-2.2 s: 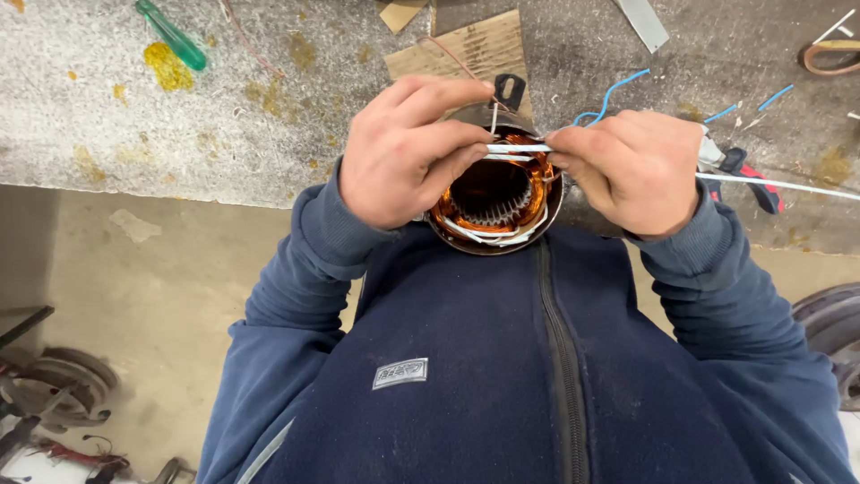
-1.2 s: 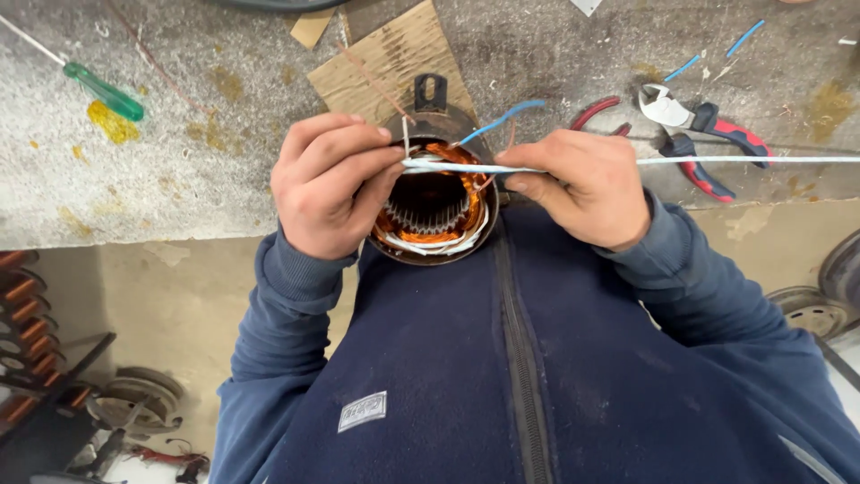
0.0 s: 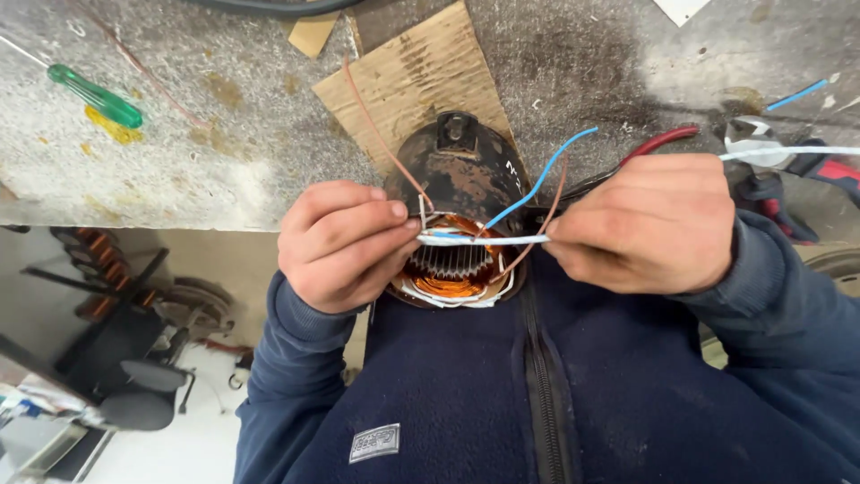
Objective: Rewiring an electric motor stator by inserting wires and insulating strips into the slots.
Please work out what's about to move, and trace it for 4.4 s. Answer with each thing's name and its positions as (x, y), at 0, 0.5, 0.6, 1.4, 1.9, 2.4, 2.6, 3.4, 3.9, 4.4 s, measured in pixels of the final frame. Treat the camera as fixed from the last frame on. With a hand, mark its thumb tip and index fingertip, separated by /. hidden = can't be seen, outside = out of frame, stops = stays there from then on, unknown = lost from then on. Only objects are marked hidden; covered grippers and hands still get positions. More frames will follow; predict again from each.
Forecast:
motor stator with copper windings: (454, 215) (328, 188) stops
long white insulating sleeve: (732, 156) (784, 179) (763, 200) (588, 144) (629, 129) (634, 137) (647, 130) (662, 125) (708, 97) (708, 97)
short white insulating sleeve: hidden hidden hidden hidden hidden hidden hidden hidden (491, 272) (487, 298)
red and black diagonal cutters: (786, 167) (786, 167) (786, 167) (786, 167) (666, 186) (580, 226) (570, 234) (574, 231) (593, 201) (595, 165)
long blue lead wire: (446, 237) (398, 122) stops
left hand: (417, 231)/(412, 223) (403, 289)/(378, 299) (485, 348)/(489, 371) (465, 249)/(464, 243) (489, 241)/(500, 234) (494, 247)/(501, 241) (490, 247)/(499, 241) (496, 262)/(500, 250) (483, 287)/(490, 266) (487, 325)/(476, 274)
right hand: (548, 246)/(560, 233) (561, 246)/(577, 249) (550, 271)/(561, 268) (557, 245)/(549, 252) (670, 212)/(686, 170) (593, 246)/(566, 193) (584, 258)/(548, 194) (561, 245)/(547, 210) (575, 220)/(598, 191) (507, 285)/(500, 255)

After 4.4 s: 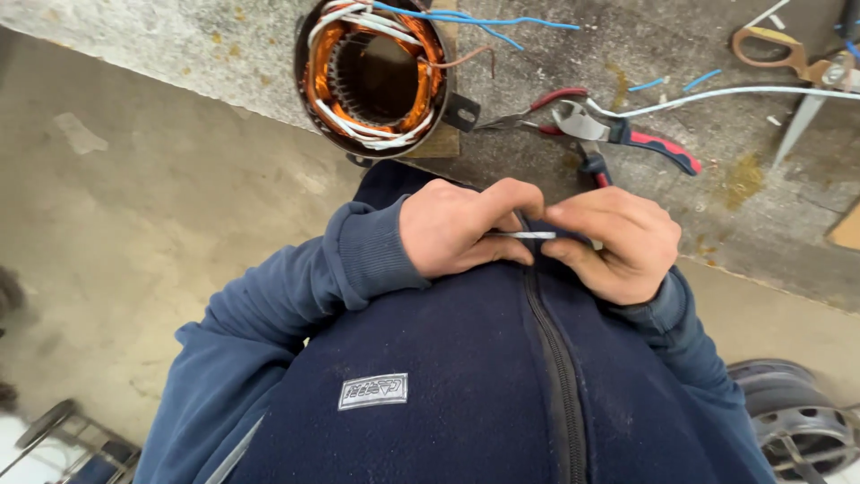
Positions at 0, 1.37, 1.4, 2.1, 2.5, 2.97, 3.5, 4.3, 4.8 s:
short white insulating sleeve: (529, 235) hidden hidden (615, 190) (676, 199) (641, 221) (634, 213) (620, 199) (599, 200)
long blue lead wire: (477, 21) (477, 21) (477, 21) (548, 67) (385, 79) (416, 127) (415, 136) (552, 192) (552, 198)
left hand: (522, 261)/(539, 202) (535, 222)/(573, 211) (535, 221)/(573, 211) (602, 136)/(675, 88) (596, 147)/(615, 131) (591, 211)/(637, 194) (595, 208)/(628, 186) (552, 185)/(586, 158) (570, 183)/(597, 153)
right hand: (545, 232)/(563, 194) (556, 223)/(576, 201) (556, 223)/(575, 202) (612, 207)/(634, 199) (681, 205)/(711, 195) (642, 228)/(670, 216) (632, 224)/(662, 211) (617, 207)/(637, 194) (591, 206)/(613, 194)

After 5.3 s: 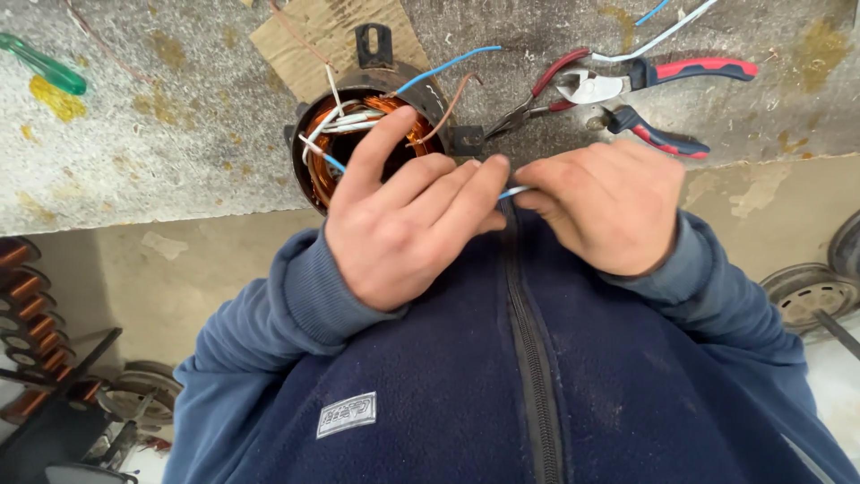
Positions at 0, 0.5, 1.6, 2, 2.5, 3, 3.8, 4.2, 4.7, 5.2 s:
motor stator with copper windings: (367, 137) (367, 137) (264, 165) (359, 189) (317, 201) (307, 196) (288, 198) stops
short white insulating sleeve: (519, 190) (501, 187) (447, 215) (430, 144) (354, 150) (360, 169) (333, 173) (337, 166) (329, 177) (327, 188)
long blue lead wire: (503, 195) (334, 153) (533, 270) (517, 158) (483, 163) (451, 168) (435, 143) (422, 118) (409, 137) (392, 136)
left hand: (490, 211)/(494, 161) (459, 200)/(467, 174) (377, 199)/(387, 185) (320, 172)/(314, 141) (302, 182)/(282, 165) (297, 184)/(283, 167) (287, 185)/(263, 164) (290, 180)/(267, 164) (297, 188)/(271, 173) (292, 205)/(277, 182)
right hand: (523, 196)/(530, 176) (504, 197)/(506, 173) (691, 297)/(666, 194) (763, 214)/(673, 173) (415, 149)/(388, 125) (392, 174)/(371, 170) (372, 166)/(365, 161) (393, 166)/(371, 159) (366, 171)/(361, 163) (360, 177)/(350, 170)

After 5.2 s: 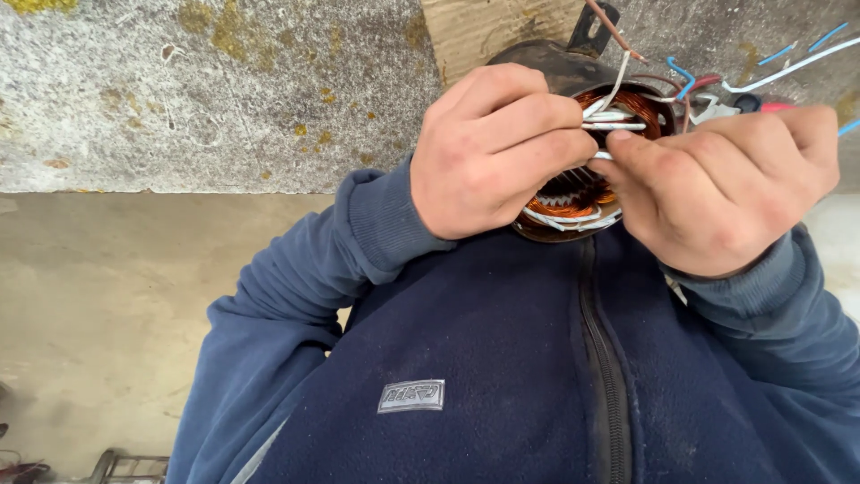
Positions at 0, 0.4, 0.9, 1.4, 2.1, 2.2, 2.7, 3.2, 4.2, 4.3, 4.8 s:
short white insulating sleeve: (605, 156) (619, 150) (609, 154) (603, 153) (594, 154) (590, 157) (595, 166) (588, 162) (591, 166) (607, 164) (607, 165)
long blue lead wire: (849, 128) hidden hidden hidden (840, 101) (836, 97) (830, 115) (822, 109) (808, 116) (821, 129) (802, 138)
left hand: (562, 163)/(587, 134) (549, 160)/(584, 123) (551, 165)/(584, 136) (550, 163)/(583, 139) (566, 160)/(582, 130) (570, 161)/(578, 134) (569, 171)/(578, 140) (569, 160)/(571, 133) (568, 168)/(568, 140) (567, 164)/(570, 134) (557, 160)/(585, 132)
right hand: (614, 153)/(625, 144) (620, 161)/(638, 138) (630, 159)/(635, 143) (621, 158)/(632, 151) (622, 153)/(614, 144) (622, 155)/(614, 147) (619, 168)/(620, 160) (605, 169)/(616, 152) (616, 159)/(613, 141) (627, 177)/(636, 152) (630, 175)/(628, 154)

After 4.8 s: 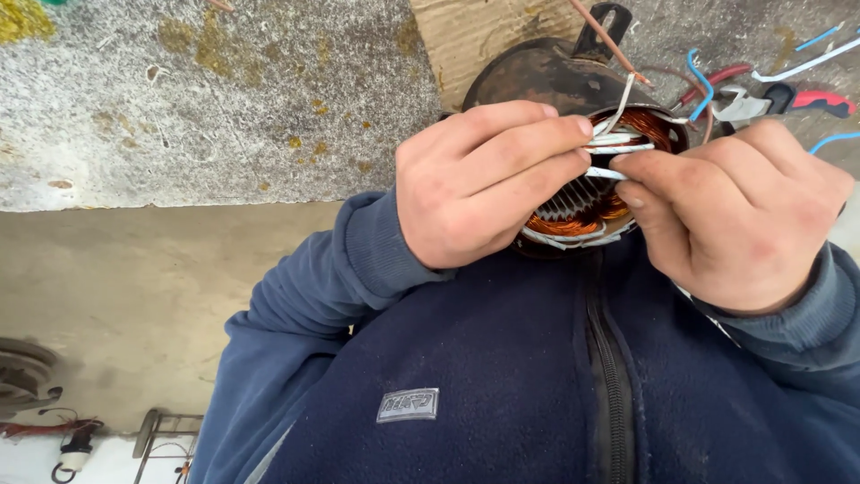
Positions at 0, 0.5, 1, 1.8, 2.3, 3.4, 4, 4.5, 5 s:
motor stator with copper windings: (575, 145) (576, 141) (578, 146) (571, 114) (571, 114) (571, 114) (571, 114) (571, 114) (587, 117)
short white insulating sleeve: (607, 173) (601, 172) (594, 170) (562, 191) (593, 158) (586, 140) (571, 95) (554, 41) (431, 68)
long blue lead wire: (833, 138) (817, 126) (819, 143) (811, 253) outside outside (832, 298) (537, 140) outside
left hand: (551, 174)/(578, 147) (550, 174)/(572, 152) (549, 175)/(567, 153) (724, 314)/(842, 328) (760, 266)/(772, 257) (720, 234)/(707, 227) (721, 240)/(730, 223) (587, 101)/(595, 66) (456, 81)/(439, 50)
right hand: (637, 177)/(633, 158) (630, 168)/(631, 155) (617, 175)/(621, 156) (816, 240)/(822, 241) outside outside unknown

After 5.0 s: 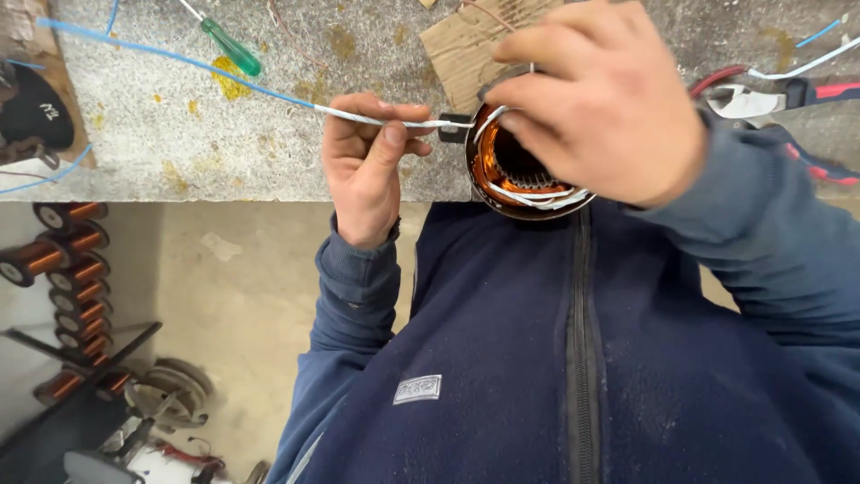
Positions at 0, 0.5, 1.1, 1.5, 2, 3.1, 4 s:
motor stator with copper windings: (532, 151) (531, 159) (502, 117) stops
short white insulating sleeve: (376, 121) (381, 140) (385, 199) (426, 172) (423, 183) (420, 203) (425, 203)
long blue lead wire: (181, 59) (167, 103) (256, 380) (400, 251) (405, 259) (396, 259) (397, 257)
left hand: (393, 128)/(382, 110) (406, 142)/(391, 130) (338, 285)/(346, 280) (387, 427)/(416, 370) (407, 371)/(407, 389) (387, 387)/(392, 400) (391, 376)/(393, 394)
right hand: (506, 116)/(502, 95) (455, 136)/(464, 120) (416, 203)/(386, 170) (425, 237)/(397, 223) (420, 236)/(400, 218) (431, 161)/(411, 126) (426, 158)/(432, 137)

